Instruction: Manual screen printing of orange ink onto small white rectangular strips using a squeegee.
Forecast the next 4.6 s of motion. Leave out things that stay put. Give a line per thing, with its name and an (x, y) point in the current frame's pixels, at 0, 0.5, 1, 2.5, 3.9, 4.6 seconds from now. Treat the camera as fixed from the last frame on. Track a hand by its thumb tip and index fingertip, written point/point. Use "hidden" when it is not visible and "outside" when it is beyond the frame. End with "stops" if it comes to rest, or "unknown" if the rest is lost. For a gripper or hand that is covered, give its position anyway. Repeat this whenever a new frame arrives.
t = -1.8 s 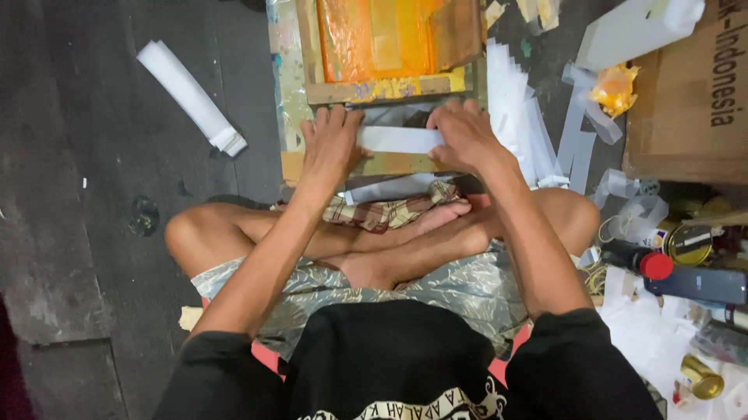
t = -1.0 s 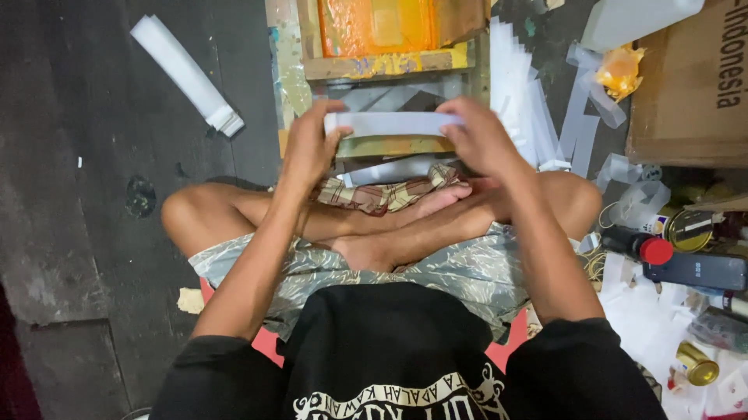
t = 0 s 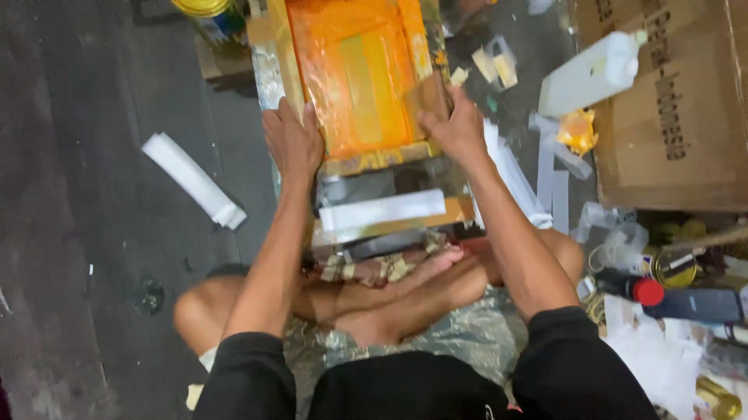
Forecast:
wooden squeegee: (429, 103) (351, 57) (376, 145) (364, 51) (358, 83) (352, 45)
left hand: (311, 110)/(289, 103) (309, 109)/(287, 95) (309, 116)/(288, 108) (309, 94)/(282, 74) (310, 112)/(287, 91) (303, 99)/(287, 88)
right hand: (425, 119)/(444, 90) (367, 67)/(351, 53) (384, 153)/(369, 137) (370, 59)/(362, 42) (379, 93)/(356, 74) (356, 53)/(344, 41)

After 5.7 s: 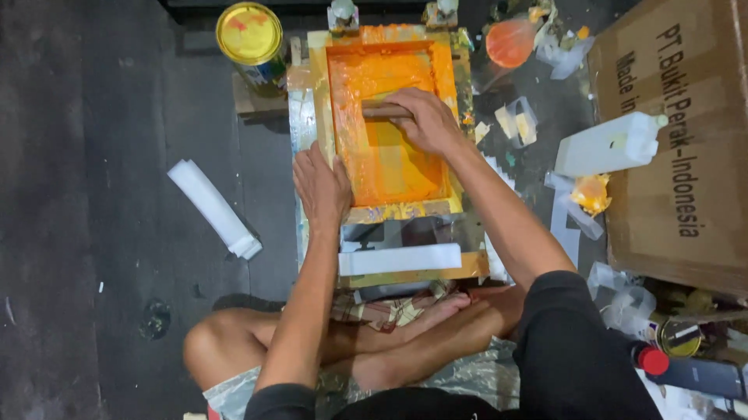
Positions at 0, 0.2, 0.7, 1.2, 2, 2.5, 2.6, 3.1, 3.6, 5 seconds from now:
wooden squeegee: (389, 110) (392, 148) (423, 187) (422, 175) (406, 210) (393, 109) (394, 122) (404, 201) (417, 177) (424, 170)
left hand: (336, 157)/(320, 144) (337, 158)/(320, 145) (340, 167)/(317, 143) (341, 138)/(323, 106) (338, 164)/(320, 149) (335, 150)/(320, 137) (338, 152)/(321, 140) (340, 161)/(315, 143) (340, 160)/(314, 142) (347, 181)/(321, 157)
right hand: (393, 114)/(380, 103) (407, 154)/(386, 142) (426, 196)/(419, 179) (428, 182)/(422, 163) (424, 221)/(404, 204) (400, 112)/(387, 101) (402, 129)/(387, 117) (413, 208)/(400, 195) (416, 186)/(418, 165) (423, 178)/(423, 163)

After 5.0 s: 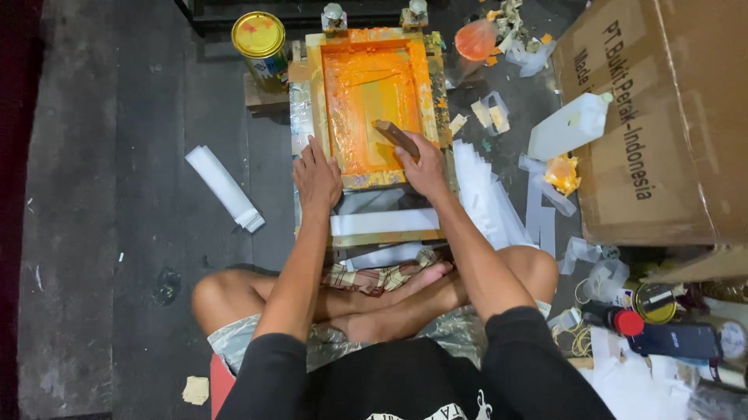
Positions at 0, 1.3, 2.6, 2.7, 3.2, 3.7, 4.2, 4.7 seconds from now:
wooden squeegee: (397, 139) (400, 148) (382, 174) (383, 170) (373, 93) (387, 161) (427, 131) (409, 139)
wooden screen frame with orange ink: (373, 111) (374, 105) (372, 112) (372, 106) (368, 103) (373, 101) (365, 96) (371, 99)
left hand: (333, 156)/(311, 137) (346, 181)/(325, 157) (331, 134)/(305, 111) (330, 137)/(306, 113) (328, 136)/(308, 116) (331, 138)/(309, 122) (354, 145)/(338, 122) (330, 132)/(309, 113)
right hand: (396, 146)/(396, 134) (401, 158)/(402, 148) (406, 186)/(386, 166) (402, 180)/(386, 162) (382, 105)/(383, 100) (405, 167)/(383, 153) (427, 143)/(431, 137) (410, 150)/(414, 136)

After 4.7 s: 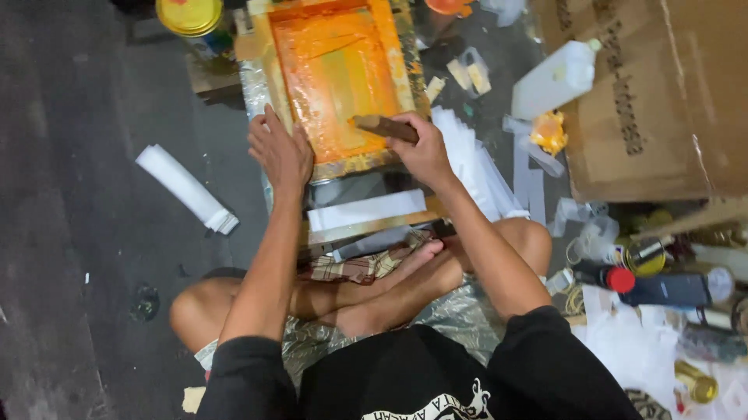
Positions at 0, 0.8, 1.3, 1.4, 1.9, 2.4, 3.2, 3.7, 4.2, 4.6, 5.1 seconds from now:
wooden squeegee: (385, 127) (356, 149) (340, 85) (331, 56) (354, 147) (336, 82) (352, 152) (324, 50) (350, 148) (348, 119) (331, 75)
left hand: (297, 126)/(270, 107) (293, 122)/(267, 107) (290, 112)/(265, 100) (291, 113)/(264, 99) (291, 122)/(266, 107) stops
right hand: (387, 139)/(389, 124) (377, 159)/(354, 140) (349, 97)/(346, 84) (346, 65)/(335, 51) (370, 155)/(352, 140) (350, 91)/(343, 77) (365, 160)/(349, 148) (337, 59)/(324, 43) (365, 153)/(346, 140) (357, 126)/(349, 115) (345, 84)/(332, 70)

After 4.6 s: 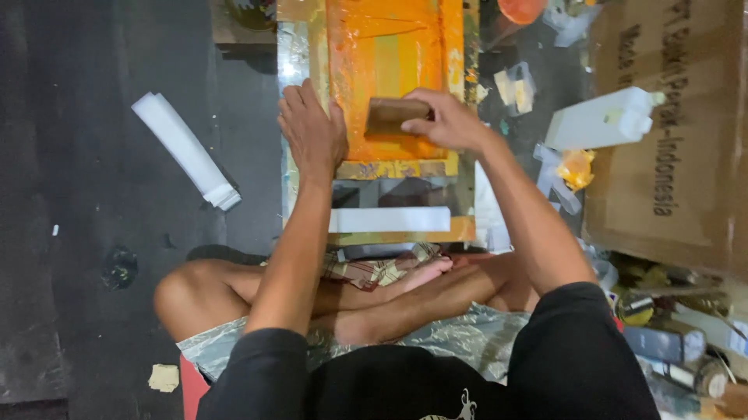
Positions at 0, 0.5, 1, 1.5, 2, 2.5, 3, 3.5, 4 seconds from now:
wooden squeegee: (399, 117) (394, 63) (404, 151) (396, 32) (412, 159) (400, 32) (411, 160) (397, 73) (401, 126)
wooden screen frame with orange ink: (388, 72) (392, 62) (398, 88) (398, 54) (412, 81) (404, 63) (407, 78) (400, 62) (402, 79)
right hand: (407, 127)/(401, 113) (406, 78)/(397, 59) (413, 161)/(399, 142) (404, 46)/(400, 23) (418, 165)/(412, 150) (401, 45)/(399, 23) (424, 165)/(409, 147) (410, 84)/(404, 67) (425, 141)/(409, 120)

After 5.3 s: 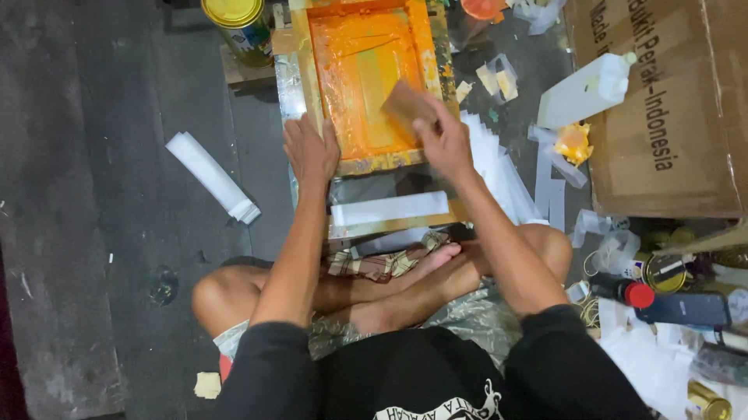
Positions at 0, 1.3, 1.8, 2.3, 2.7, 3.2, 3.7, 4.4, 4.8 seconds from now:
wooden squeegee: (410, 106) (438, 121) stops
wooden screen frame with orange ink: (367, 82) (385, 64) (376, 79) stops
single translucent white strip: hidden (379, 142) (412, 175) (240, 168) (168, 154) (209, 179) stops
left hand: (329, 122)/(309, 119) (335, 103)/(299, 81) (347, 149)/(312, 123) (213, 191)/(197, 174) (207, 200)/(207, 198) (202, 190)/(197, 189) (209, 191)/(200, 189) (354, 231)/(346, 210) (346, 219)/(346, 216)
right hand: (419, 125)/(422, 97) (383, 184)/(388, 180) (483, 162)/(481, 164) (238, 145)/(223, 125) (194, 179)/(180, 150) (229, 179)/(236, 178) (217, 179)/(224, 171) (409, 224)/(414, 203) (409, 220)/(415, 203)

